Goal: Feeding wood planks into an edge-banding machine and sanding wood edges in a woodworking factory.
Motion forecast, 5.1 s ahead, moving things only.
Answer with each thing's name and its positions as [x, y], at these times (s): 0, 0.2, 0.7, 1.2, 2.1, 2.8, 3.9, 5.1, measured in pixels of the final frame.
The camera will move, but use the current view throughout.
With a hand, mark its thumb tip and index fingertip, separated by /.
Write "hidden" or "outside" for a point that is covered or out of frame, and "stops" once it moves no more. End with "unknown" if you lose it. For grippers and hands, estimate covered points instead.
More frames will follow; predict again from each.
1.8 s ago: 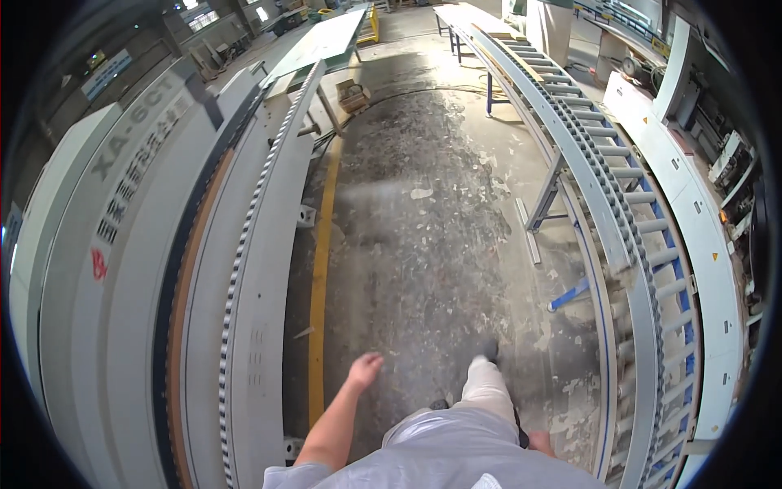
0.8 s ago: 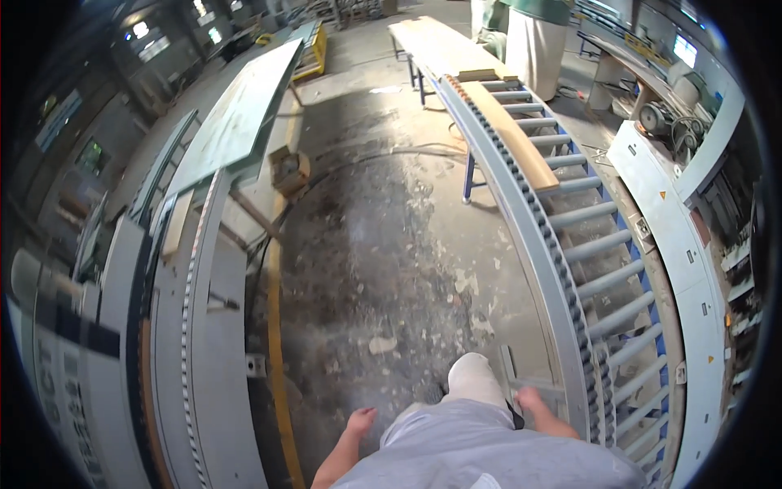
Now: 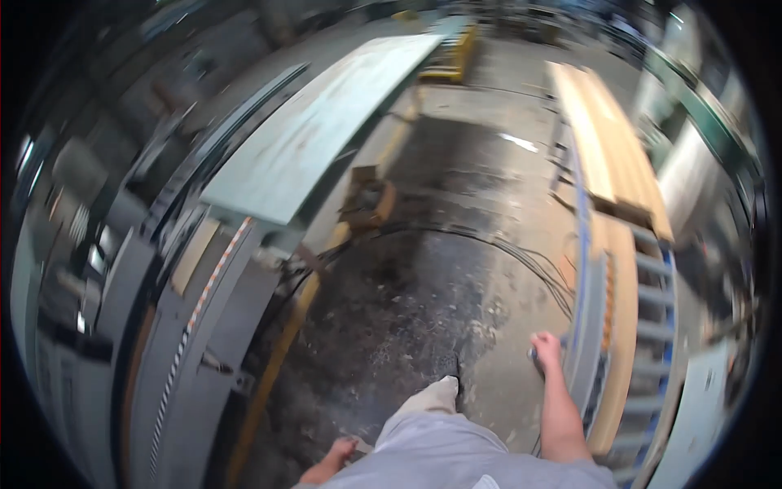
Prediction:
left hand: [359, 436]/[359, 439] [387, 385]/[385, 390] [435, 222]/[429, 225] [398, 227]/[402, 238] [335, 154]/[348, 163] [335, 148]/[351, 156] [348, 148]/[365, 154] [336, 152]/[351, 159]
right hand: [534, 343]/[535, 347] [536, 349]/[537, 352] [544, 253]/[546, 255] [510, 142]/[510, 142] [418, 67]/[430, 70] [418, 71]/[435, 70] [388, 87]/[409, 85] [417, 71]/[432, 71]

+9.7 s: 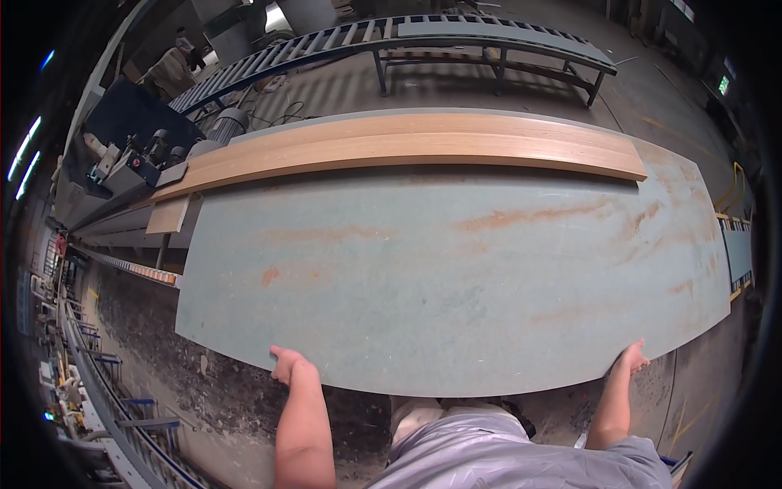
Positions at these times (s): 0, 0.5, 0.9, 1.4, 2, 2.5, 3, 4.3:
long wooden plank: [401, 139] [401, 139] [401, 139] [401, 139] [401, 139] [401, 139] [427, 145] [424, 216]
left hand: [272, 349]/[281, 371] [273, 349]/[282, 372] [273, 349]/[283, 372] [278, 349]/[285, 365] outside [552, 471]/[595, 427] [460, 355]/[441, 330] [447, 312]/[424, 301]

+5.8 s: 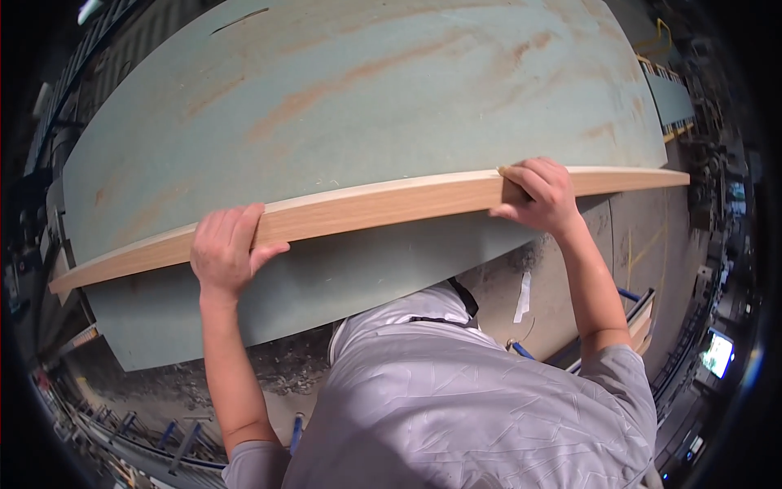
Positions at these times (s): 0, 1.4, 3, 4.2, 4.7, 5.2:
long wooden plank: [385, 204] [338, 204] [556, 171] [644, 175] [652, 173] [632, 179]
small sanding pad: [511, 186] [505, 171] [588, 161] [670, 173] [672, 169] hidden
left hand: [289, 244]/[252, 208] [282, 223]/[253, 200] [481, 173]/[485, 150] [657, 184]/[660, 170] [659, 177]/[661, 166] [656, 174]/[656, 163]
right hand: [489, 211]/[506, 169] [485, 195]/[503, 160] [583, 174]/[587, 163] [667, 183]/[671, 170] [670, 178]/[672, 166] [677, 171]/[679, 161]

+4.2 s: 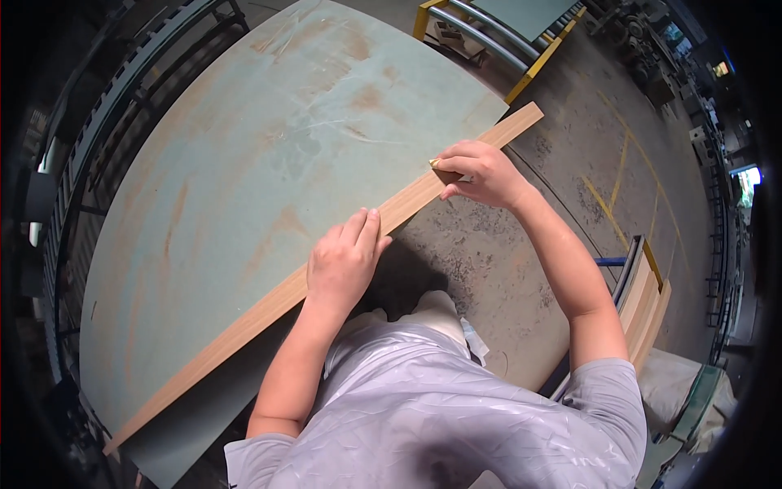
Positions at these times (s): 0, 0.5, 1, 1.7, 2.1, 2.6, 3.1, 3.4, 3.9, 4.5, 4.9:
long wooden plank: [287, 293] [298, 280] [255, 320] [244, 318] [252, 313] [250, 311] [217, 320] [204, 348] [171, 410] [138, 407] [133, 421]
small sanding pad: [444, 171] [436, 166] hidden hidden hidden hidden hidden hidden [161, 398] [118, 430] [114, 425]
left hand: [382, 246]/[370, 218] [379, 229]/[368, 210] [379, 224]/[363, 209] [489, 145]/[470, 124] [494, 145]/[473, 133] [490, 141]/[468, 126] [453, 282]/[451, 270] [384, 433]/[385, 435] [415, 427]/[413, 422] outside/[335, 488] [337, 488]/[334, 485]
right hand: [445, 196]/[441, 166] [438, 187]/[432, 160] [520, 115]/[511, 97] [521, 107]/[514, 94] [528, 111]/[517, 97] [524, 105]/[516, 92] [516, 117]/[510, 102] [327, 234]/[310, 205] [168, 404]/[155, 393] [119, 434]/[119, 424] [116, 431]/[115, 421]

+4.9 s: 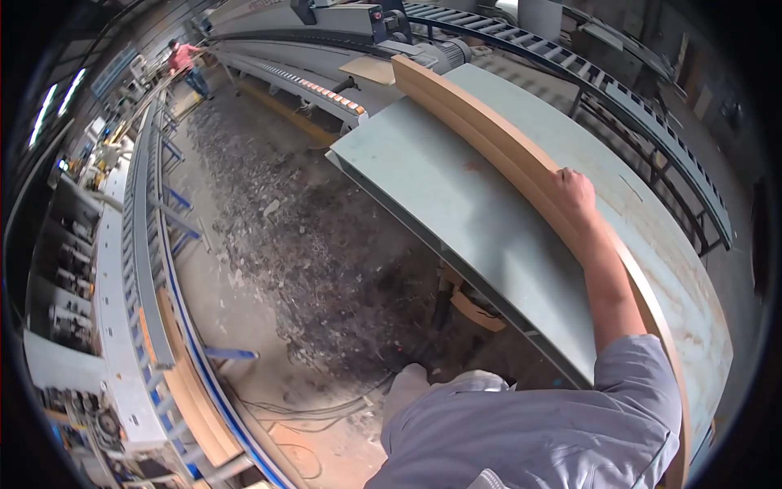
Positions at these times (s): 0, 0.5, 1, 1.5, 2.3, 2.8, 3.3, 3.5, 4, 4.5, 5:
long wooden plank: [605, 251] [562, 194] [496, 131] [477, 120] [469, 112] [454, 104] [454, 101] [453, 101] [451, 100] [449, 99] [446, 95]
small sanding pad: [562, 175] hidden hidden hidden [445, 86] [418, 69] [421, 70] [421, 69] [413, 65] [412, 65] [404, 62]
left hand: [373, 446]/[377, 441] [299, 352]/[301, 349] [312, 344]/[317, 343] [301, 247]/[303, 250] [296, 210]/[299, 214] [290, 208]/[293, 212] [285, 213]/[288, 218] [290, 206]/[294, 209] stops
right hand: [555, 171]/[561, 178] [539, 163]/[548, 150] [465, 99]/[474, 95] [461, 94]/[470, 95] [438, 89]/[451, 82] [410, 71]/[420, 68] [412, 69]/[423, 70] [413, 70]/[424, 69] [405, 69]/[414, 65] [404, 65]/[414, 65] [397, 62]/[406, 63]

